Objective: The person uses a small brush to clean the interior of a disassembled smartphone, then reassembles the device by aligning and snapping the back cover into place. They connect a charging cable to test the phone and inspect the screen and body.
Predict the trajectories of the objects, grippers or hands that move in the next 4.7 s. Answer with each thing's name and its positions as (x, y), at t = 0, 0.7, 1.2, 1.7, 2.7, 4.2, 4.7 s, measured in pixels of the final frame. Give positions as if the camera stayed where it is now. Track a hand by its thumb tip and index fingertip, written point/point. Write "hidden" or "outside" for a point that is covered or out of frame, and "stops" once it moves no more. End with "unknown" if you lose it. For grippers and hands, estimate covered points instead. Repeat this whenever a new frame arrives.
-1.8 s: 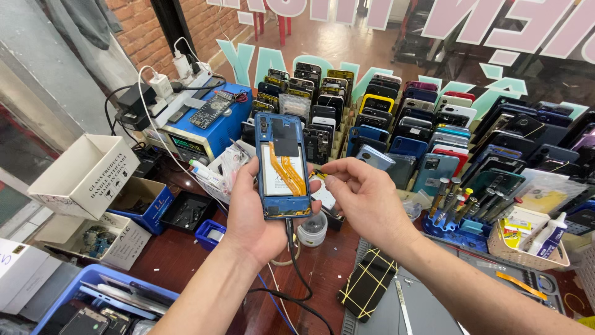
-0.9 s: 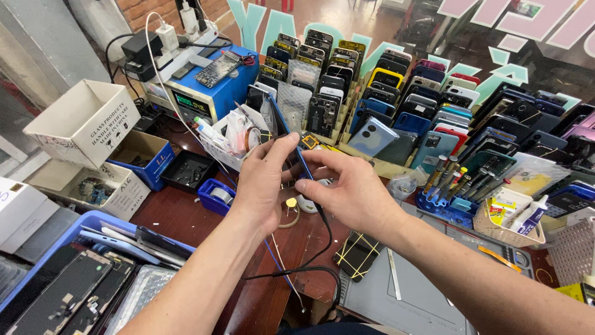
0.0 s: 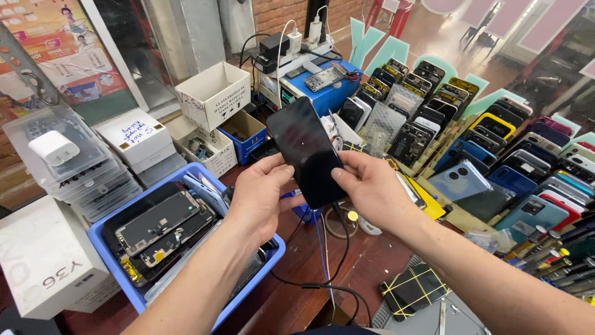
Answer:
blue smartphone with open back: (308, 153) (324, 133) (329, 144) (344, 165) (337, 150) (344, 152) (364, 159)
black charging cable: (344, 256) (340, 246) (348, 249) (355, 238) (339, 242) (363, 275) (360, 278)
left hand: (292, 163)/(298, 153) (323, 169)/(327, 178) (324, 163)/(333, 179) (317, 157)/(339, 170) (329, 184)/(331, 184) (332, 145)/(338, 139) (347, 149)/(350, 139)
right hand: (329, 170)/(319, 158) (352, 161)/(336, 166) (359, 160)/(343, 169) (364, 155)/(349, 164) (362, 158)/(350, 168) (332, 191)/(351, 152) (361, 193)/(337, 179)

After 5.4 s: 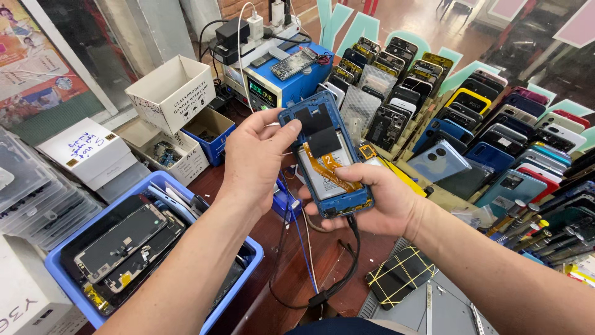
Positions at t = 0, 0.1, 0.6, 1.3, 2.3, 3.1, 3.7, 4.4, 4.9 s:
blue smartphone with open back: (325, 154) (324, 152) (328, 145) (325, 160) (308, 148) (300, 152) (320, 142) (308, 145) (308, 152)
black charging cable: (346, 276) (344, 270) (352, 261) (354, 267) (355, 254) (353, 248) (349, 252) (347, 253) (349, 257)
left hand: (297, 124)/(290, 110) (296, 124)/(295, 108) (301, 126)/(297, 112) (305, 117)/(303, 121) (297, 155)/(307, 157) (297, 141)/(301, 140) (314, 151)/(310, 133) (311, 135)/(308, 131) (311, 139)/(311, 138)
right hand: (340, 172)/(310, 171) (335, 175)/(312, 167) (327, 180)/(318, 161) (332, 184)/(313, 178) (332, 159)/(323, 152) (327, 158)/(307, 155) (352, 144)/(316, 158) (331, 158)/(308, 167) (325, 169)/(308, 169)

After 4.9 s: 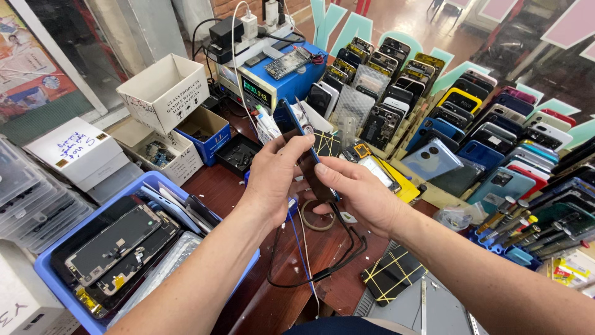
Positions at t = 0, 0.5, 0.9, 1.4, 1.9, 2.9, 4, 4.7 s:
blue smartphone with open back: (304, 151) (311, 154) (342, 160) (374, 164) (382, 176) (355, 184) (287, 151) (262, 129)
black charging cable: (345, 255) (348, 259) (361, 268) (377, 272) (395, 274) (386, 281) (320, 263) (323, 248)
left hand: (307, 138)/(306, 137) (315, 144)/(313, 143) (345, 145)/(343, 151) (382, 157)/(379, 154) (386, 165)/(382, 160) (360, 177)/(352, 170) (264, 161)/(268, 149) (273, 140)/(268, 123)
right hand: (320, 167)/(303, 168) (328, 172)/(308, 172) (354, 181)/(334, 177) (387, 185)/(362, 174) (396, 199)/(367, 183) (378, 209)/(344, 197) (306, 171)/(294, 169) (287, 182)/(280, 157)

